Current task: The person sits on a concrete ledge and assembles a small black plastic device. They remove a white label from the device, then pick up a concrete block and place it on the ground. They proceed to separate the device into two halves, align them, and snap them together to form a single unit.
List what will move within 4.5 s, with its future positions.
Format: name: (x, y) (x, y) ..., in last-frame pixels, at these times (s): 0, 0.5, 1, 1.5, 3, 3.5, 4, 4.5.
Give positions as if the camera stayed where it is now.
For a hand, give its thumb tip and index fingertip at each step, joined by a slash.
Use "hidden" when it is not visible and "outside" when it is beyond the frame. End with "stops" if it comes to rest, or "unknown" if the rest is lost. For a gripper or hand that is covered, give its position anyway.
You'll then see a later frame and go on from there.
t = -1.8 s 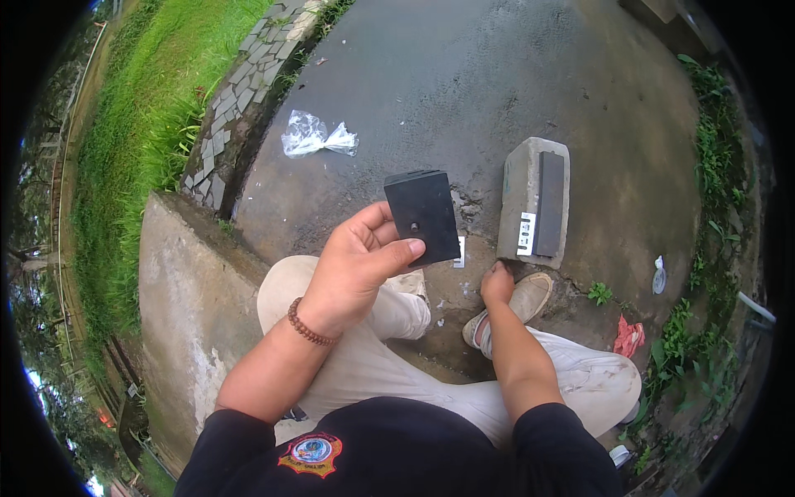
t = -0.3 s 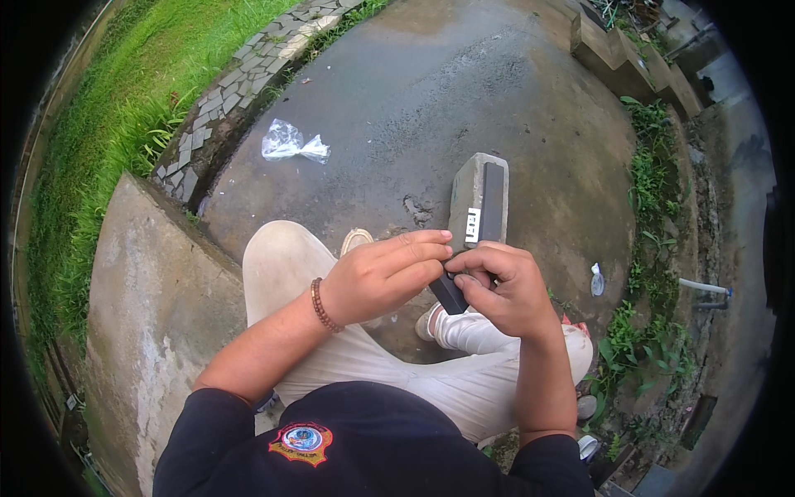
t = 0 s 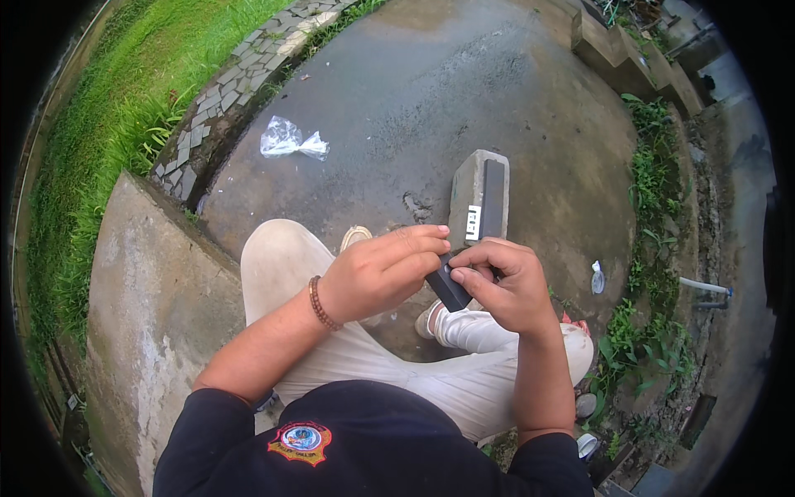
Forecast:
black plastic blade holder: (447, 283) (424, 223) (426, 225) (427, 235) (432, 244) (424, 239) (423, 240) (436, 245)
small dark wing screw: (448, 267) (471, 271) (441, 247) (438, 250) (441, 259) (434, 251) (431, 253) (438, 260)
left hand: (419, 267)/(434, 261) (408, 243)/(411, 213) (419, 245)/(410, 223) (423, 253)/(415, 231) (423, 257)/(424, 237) (418, 251)/(416, 232) (417, 254)/(414, 234) (420, 259)/(427, 234)
right hand: (459, 275)/(455, 260) (475, 266)/(469, 262) (447, 255)/(448, 246) (441, 258)/(450, 246) (446, 259)/(440, 258) (444, 281)/(441, 256) (437, 273)/(445, 252) (443, 255)/(429, 262)

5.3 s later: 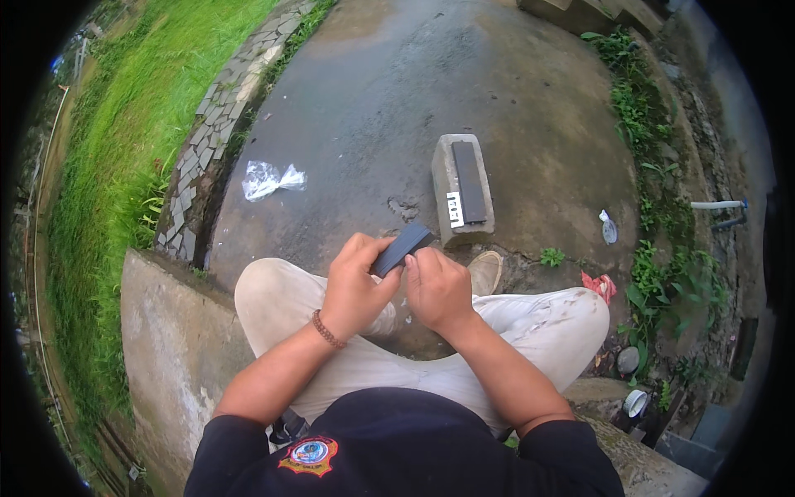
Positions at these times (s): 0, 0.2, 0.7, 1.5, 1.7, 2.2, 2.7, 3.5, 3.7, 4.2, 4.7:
black plastic blade holder: (400, 250) (410, 245) (408, 258) (385, 239) (387, 243) (404, 251) (414, 273) (411, 275) (409, 274) (412, 284) (410, 283)
slotted silver metal blade: (455, 209) (455, 209) (455, 209) (455, 209) (454, 201) (468, 193) (427, 266) (427, 267) (425, 263) (428, 279) (424, 280)
left hand: (394, 269)/(395, 241) (396, 262)/(400, 231) (389, 256)/(411, 252) (395, 275)/(364, 207) (397, 280)/(369, 208) (404, 285)/(387, 212) (411, 306)/(417, 237) (410, 307)/(412, 238) (409, 307)/(411, 236) (410, 318)/(415, 247) (406, 316)/(411, 246)
right hand: (405, 260)/(416, 266) (422, 248)/(412, 264) (415, 277)/(420, 267) (452, 228)/(460, 207) (457, 226)/(462, 206) (494, 193)/(492, 190) (434, 261)/(441, 228) (435, 263)/(439, 225) (432, 289)/(431, 227) (442, 311)/(433, 246) (439, 318)/(427, 246)

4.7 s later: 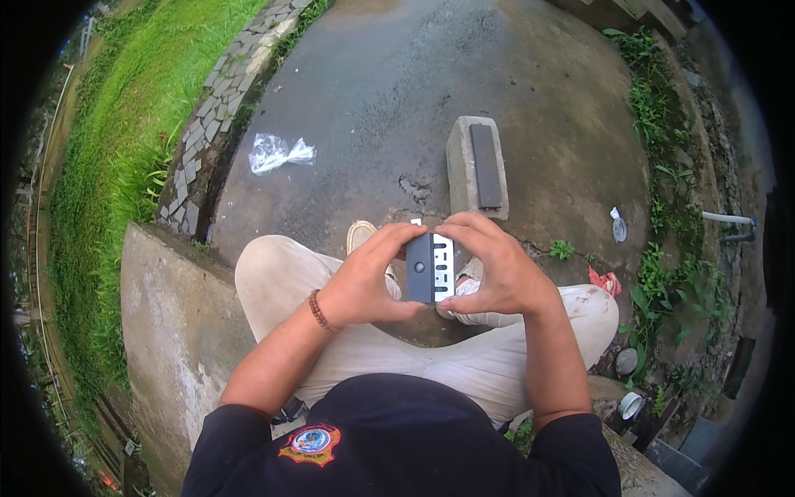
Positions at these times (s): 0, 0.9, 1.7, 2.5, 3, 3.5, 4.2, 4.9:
black plastic blade holder: (421, 267) (409, 245) (407, 245) (407, 244) (406, 244) (412, 251) (419, 263) (418, 265)
slotted silver metal blade: (443, 267) (429, 243) (424, 246) (422, 246) (423, 248) (435, 260) (434, 271) (436, 275)
left hand: (415, 302)/(425, 228) (409, 296)/(411, 201) (406, 301)/(405, 200) (408, 299)/(403, 198) (411, 298)/(404, 197) (414, 303)/(411, 205) (413, 304)/(418, 220) (418, 306)/(420, 223)
right hand: (449, 305)/(442, 230) (424, 259)/(415, 255) (431, 259)/(429, 246) (441, 259)/(435, 243) (464, 260)/(462, 219) (442, 302)/(456, 195) (443, 307)/(438, 225) (437, 309)/(431, 223)

